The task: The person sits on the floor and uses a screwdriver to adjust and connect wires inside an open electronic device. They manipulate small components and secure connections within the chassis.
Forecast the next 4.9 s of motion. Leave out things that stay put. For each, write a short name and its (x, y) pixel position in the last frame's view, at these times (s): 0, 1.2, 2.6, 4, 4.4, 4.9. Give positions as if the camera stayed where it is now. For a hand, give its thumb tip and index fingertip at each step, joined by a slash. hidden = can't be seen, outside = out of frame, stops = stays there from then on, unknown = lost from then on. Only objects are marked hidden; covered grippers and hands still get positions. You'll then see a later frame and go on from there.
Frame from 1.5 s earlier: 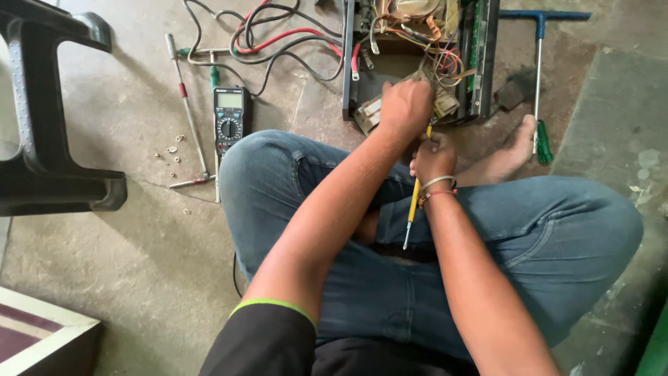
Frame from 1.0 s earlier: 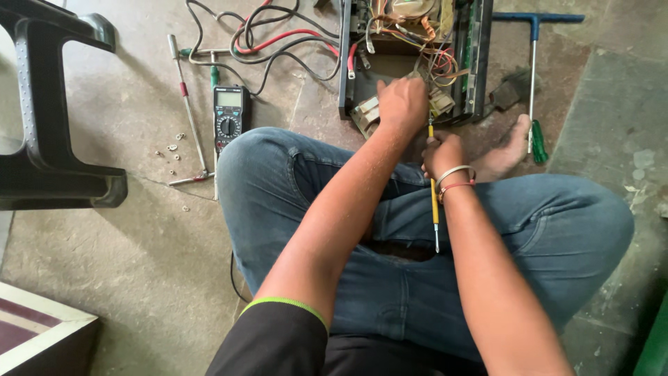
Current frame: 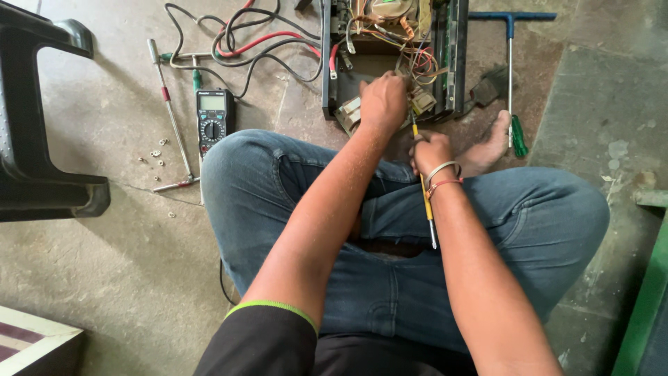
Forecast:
yellow screwdriver: (423, 175) (424, 182) (421, 181) (412, 180) stops

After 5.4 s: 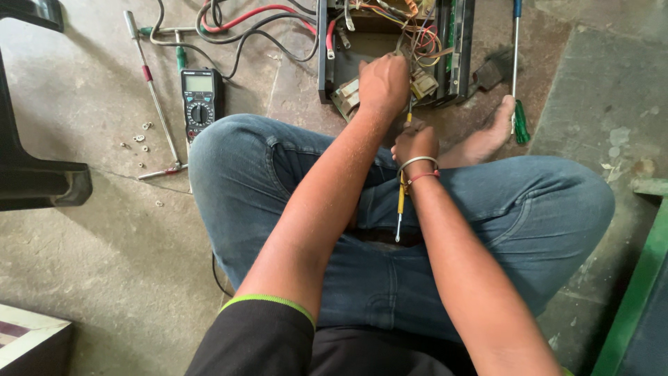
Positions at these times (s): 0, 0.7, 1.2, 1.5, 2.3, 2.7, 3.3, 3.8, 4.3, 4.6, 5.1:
yellow screwdriver: (404, 169) (405, 169) (406, 168) (404, 166) (406, 169) (411, 157) (464, 118) stops
right hand: (405, 126)/(400, 131) (410, 120)/(404, 123) (410, 113)/(401, 121) (410, 112)/(402, 125) (415, 121)/(404, 124) (419, 115)/(418, 116) (447, 66)/(456, 94) stops

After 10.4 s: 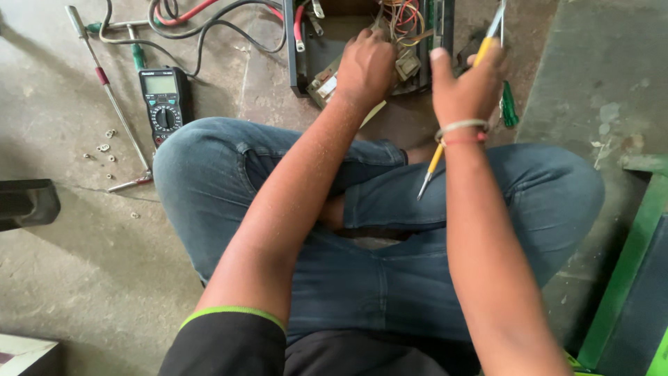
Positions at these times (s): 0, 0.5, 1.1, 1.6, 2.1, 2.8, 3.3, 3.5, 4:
yellow screwdriver: (461, 104) (409, 138) (406, 142) (407, 141) (408, 139) (405, 137) (414, 114) (426, 93) (413, 67)
small white connector with wires: hidden hidden hidden hidden hidden hidden (393, 38) (394, 27) (387, 20)
left hand: (387, 65)/(387, 62) (383, 60)/(384, 60) (385, 60)/(383, 63) (382, 63)/(383, 63) (385, 62)/(386, 65) (372, 35)/(369, 37) (385, 32)/(379, 27) (380, 24)/(381, 28) (375, 24)/(382, 28)
right hand: (438, 53)/(484, 37) (394, 97)/(396, 81) (395, 102)/(388, 92) (395, 101)/(386, 87) (394, 98)/(388, 92) (397, 100)/(387, 86) (406, 63)/(407, 45) (411, 37)/(413, 21) (391, 30)/(392, 13)

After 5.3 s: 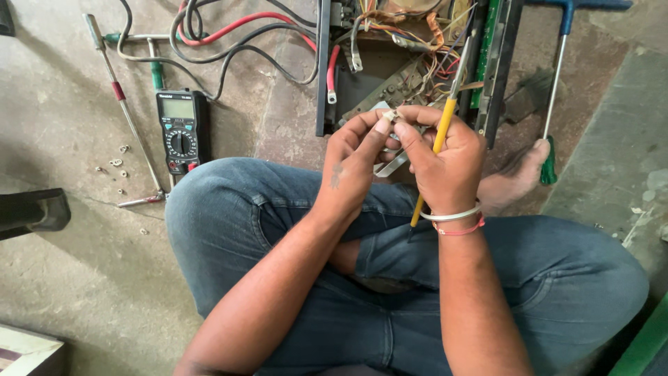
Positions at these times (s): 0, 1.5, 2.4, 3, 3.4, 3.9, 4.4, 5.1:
yellow screwdriver: (435, 159) (424, 152) (425, 157) (417, 154) (420, 155) (428, 156) (424, 153) (421, 151)
small white connector with wires: (390, 116) (403, 122) (403, 122) (394, 126) (398, 127) (394, 118) (402, 115) (393, 114)
left hand: (385, 123)/(396, 116) (397, 124)/(398, 131) (392, 119)/(398, 133) (390, 119)/(389, 141) (389, 117)/(390, 139) (391, 112)/(391, 137) (400, 114)/(402, 137) (394, 118)/(391, 135)
right hand: (401, 126)/(404, 114) (407, 125)/(406, 122) (411, 123)/(405, 118) (402, 129)/(406, 120) (406, 127)/(405, 123) (400, 126)/(402, 116) (409, 114)/(401, 114) (400, 116)/(398, 116)

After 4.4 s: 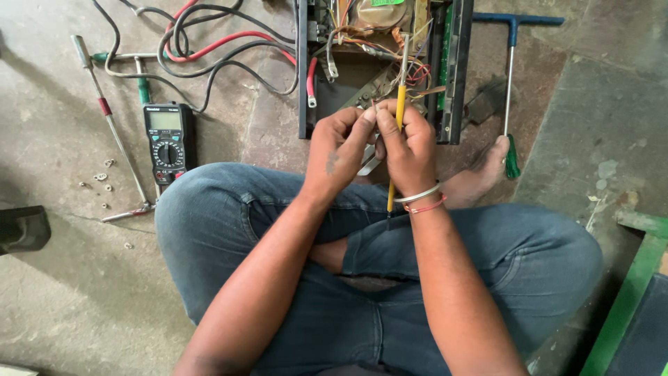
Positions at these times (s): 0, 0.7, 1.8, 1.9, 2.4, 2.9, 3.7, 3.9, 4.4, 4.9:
yellow screwdriver: (397, 146) (393, 145) (401, 150) (400, 150) (396, 158) (406, 149) (402, 148) (397, 157) (397, 163) (396, 167)
small white connector with wires: (375, 114) (366, 114) (382, 113) (382, 114) (387, 113) (374, 109) (377, 112) (379, 115) (390, 118) (395, 121)
left hand: (372, 112)/(376, 135) (367, 117)/(366, 135) (376, 110)/(377, 112) (373, 110)/(375, 112) (370, 107)/(381, 113) (372, 107)/(371, 106) (368, 110)/(378, 118) (369, 112)/(379, 119) (379, 124)/(381, 126) (398, 143)/(383, 128)
right hand: (380, 112)/(373, 113) (372, 115)/(371, 116) (389, 115)/(384, 121) (390, 116)/(383, 121) (400, 111)/(385, 118) (378, 116)/(380, 112) (385, 110)/(380, 120) (391, 113)/(384, 122) (402, 115)/(393, 120) (405, 117)/(396, 109)

